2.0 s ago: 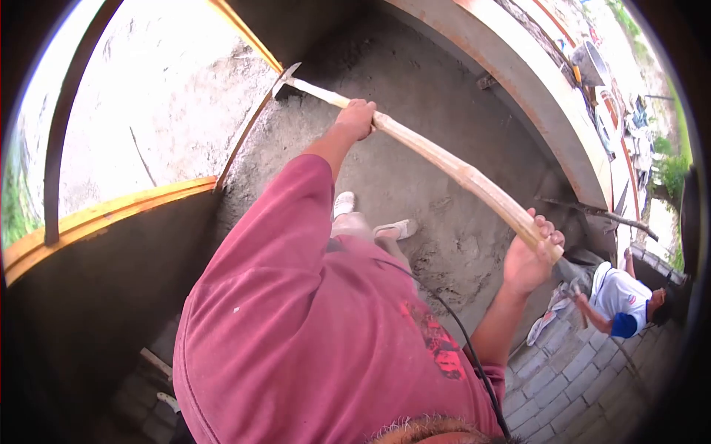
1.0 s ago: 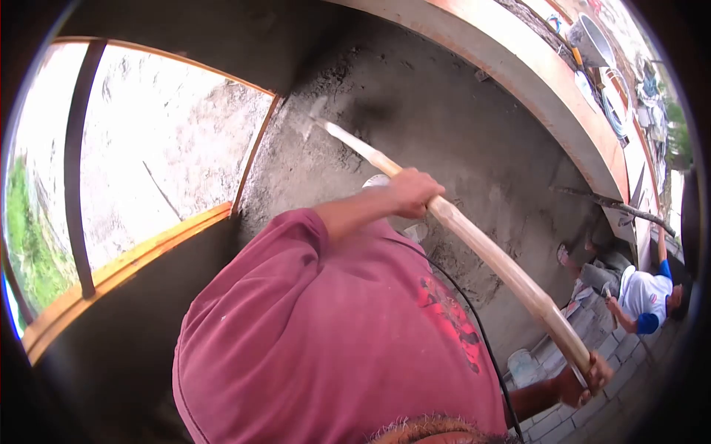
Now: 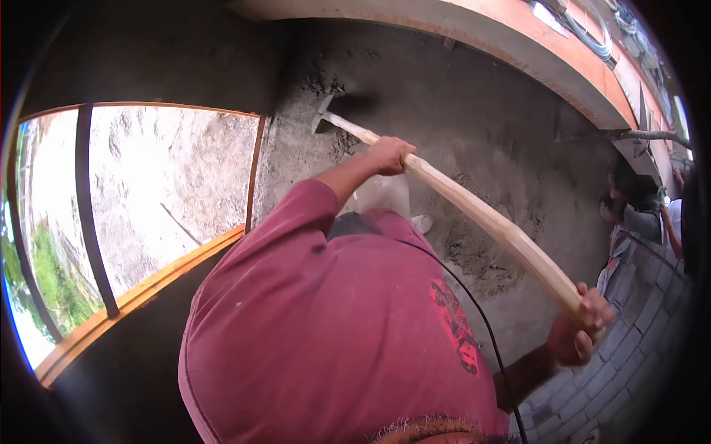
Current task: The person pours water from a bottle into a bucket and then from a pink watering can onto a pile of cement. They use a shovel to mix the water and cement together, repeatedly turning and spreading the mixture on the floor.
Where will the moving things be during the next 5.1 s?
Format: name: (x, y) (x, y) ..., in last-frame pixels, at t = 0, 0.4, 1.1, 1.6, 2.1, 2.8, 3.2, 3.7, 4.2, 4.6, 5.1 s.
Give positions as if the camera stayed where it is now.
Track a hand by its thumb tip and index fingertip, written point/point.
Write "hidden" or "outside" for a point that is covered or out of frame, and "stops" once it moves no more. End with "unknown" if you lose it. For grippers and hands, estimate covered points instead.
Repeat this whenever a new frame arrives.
hoe with long wooden handle: (433, 178) (456, 166) (392, 34) (426, 103) (487, 186) (409, 10) (406, 14) (440, 113) (491, 240) (437, 124) (411, 87)
left hand: (406, 168)/(407, 159) (437, 168)/(443, 166) (353, 53)/(360, 52) (384, 110)/(390, 105) (465, 182)/(471, 184) (368, 28)/(375, 27) (369, 38)/(371, 32) (408, 117)/(412, 107) (470, 238)/(476, 231) (413, 123)/(418, 123) (383, 88)/(392, 83)
right hand: (581, 342)/(598, 324) (627, 338)/(639, 324) (535, 54)/(540, 38) (567, 209)/(580, 191) (614, 361)/(625, 349) (558, 36)/(560, 22) (543, 27)/(546, 14) (569, 244)/(584, 236) (560, 412)/(565, 412) (552, 267)/(555, 256) (502, 197)/(506, 191)

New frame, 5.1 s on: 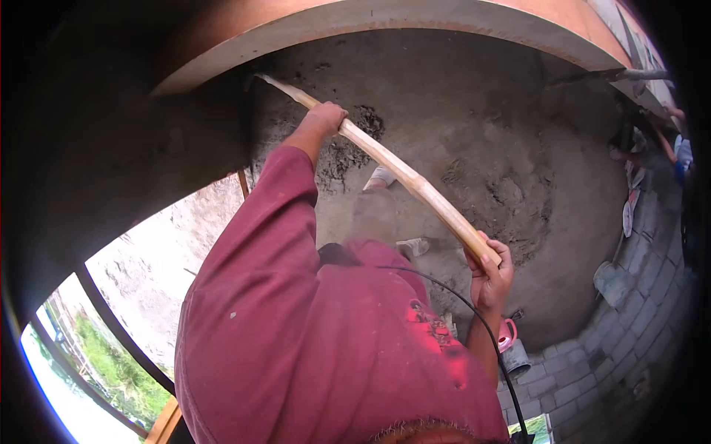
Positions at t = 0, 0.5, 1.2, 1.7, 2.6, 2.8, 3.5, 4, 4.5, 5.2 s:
hoe with long wooden handle: (358, 137) (457, 277) (449, 229) (402, 121) (479, 200) (480, 238) (493, 298) (448, 223) (510, 330) (498, 337)
left hand: (333, 132)/(342, 120) (437, 263)/(449, 253) (425, 219)/(434, 212) (355, 113)/(365, 102) (445, 166)/(453, 168) (450, 205)/(459, 203) (483, 301)/(490, 298) (411, 199)/(418, 198) (492, 317)/(499, 313) (490, 350)/(498, 344)
right hand: (486, 255)/(490, 240) (520, 401)/(523, 393) (552, 343)/(547, 333) (520, 206)/(513, 200) (534, 330)/(531, 324) (520, 363)/(518, 358) (542, 434)/(545, 425) (515, 346)/(513, 337) (537, 427)/(538, 420) outside/(552, 435)

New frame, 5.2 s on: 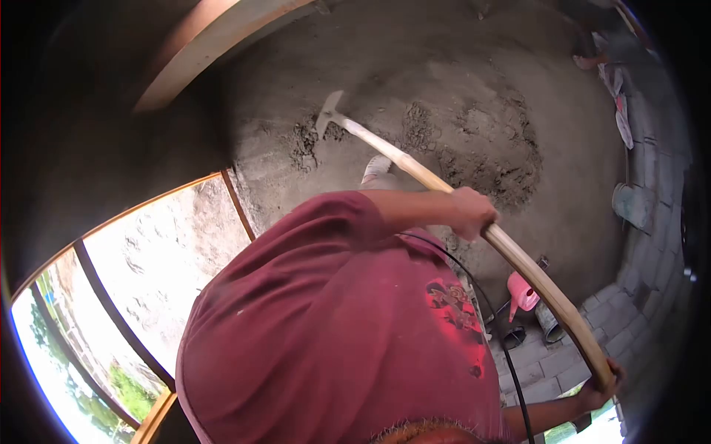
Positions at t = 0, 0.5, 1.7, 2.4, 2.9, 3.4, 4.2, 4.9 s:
hoe with long wooden handle: (480, 224) (379, 174) (504, 246) (435, 231) (563, 282) (531, 239) (565, 287) (520, 187)
left hand: (473, 238)/(481, 229) (358, 180)/(367, 170) (497, 258)/(504, 252) (414, 232)/(421, 221) (550, 286)/(559, 279) (509, 230)/(514, 228) (551, 286)/(558, 284) (492, 160)/(496, 167)
right hand: (613, 382)/(618, 366) (520, 267)/(524, 256) (642, 363)/(646, 352) (573, 313)/(573, 310) (630, 399)/(631, 397) (597, 338)/(597, 336) (598, 415)/(599, 411) (538, 333)/(537, 330)

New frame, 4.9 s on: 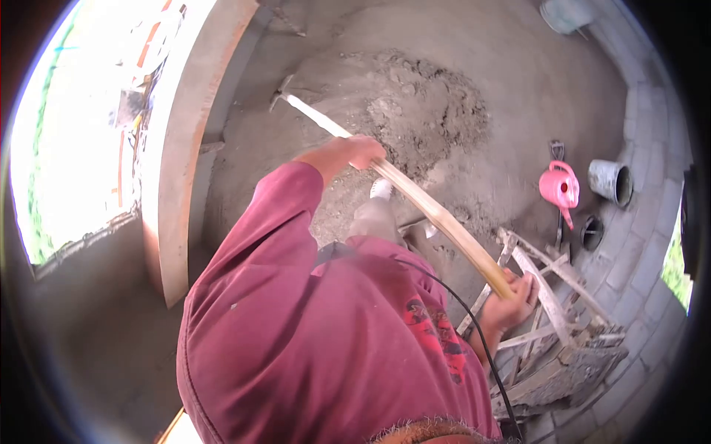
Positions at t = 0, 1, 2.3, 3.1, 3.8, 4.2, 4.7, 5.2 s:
hoe with long wooden handle: (386, 169) (473, 308) (373, 234) (230, 374) (234, 356) (222, 336) (230, 326) (227, 304)
left hand: (365, 163)/(376, 161) (460, 314)/(468, 311) (376, 269)/(373, 258) (246, 374)/(242, 374) (203, 383)/(209, 383) (166, 356)/(176, 357) (126, 328)/(129, 312) (127, 283)/(128, 281)
right hand: (530, 278)/(530, 273) outside (393, 402)/(388, 403) (300, 379)/(303, 376) (272, 343)/(269, 334) (262, 317)/(261, 316) (257, 303)/(256, 302) (241, 290)/(241, 289)

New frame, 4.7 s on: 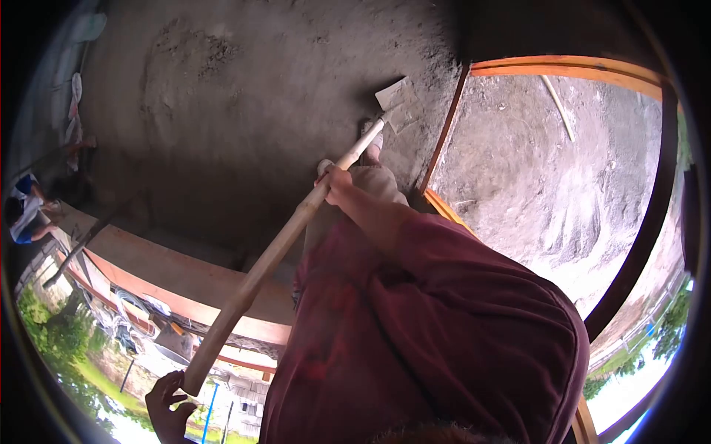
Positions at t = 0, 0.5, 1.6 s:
hoe with long wooden handle: (311, 203) (311, 216) (388, 145)
left hand: (192, 402)/(176, 375) (223, 374)/(216, 370) (335, 307)/(323, 301)
right hand: (325, 168)/(325, 171) (313, 197)/(316, 197) (389, 120)/(391, 122)

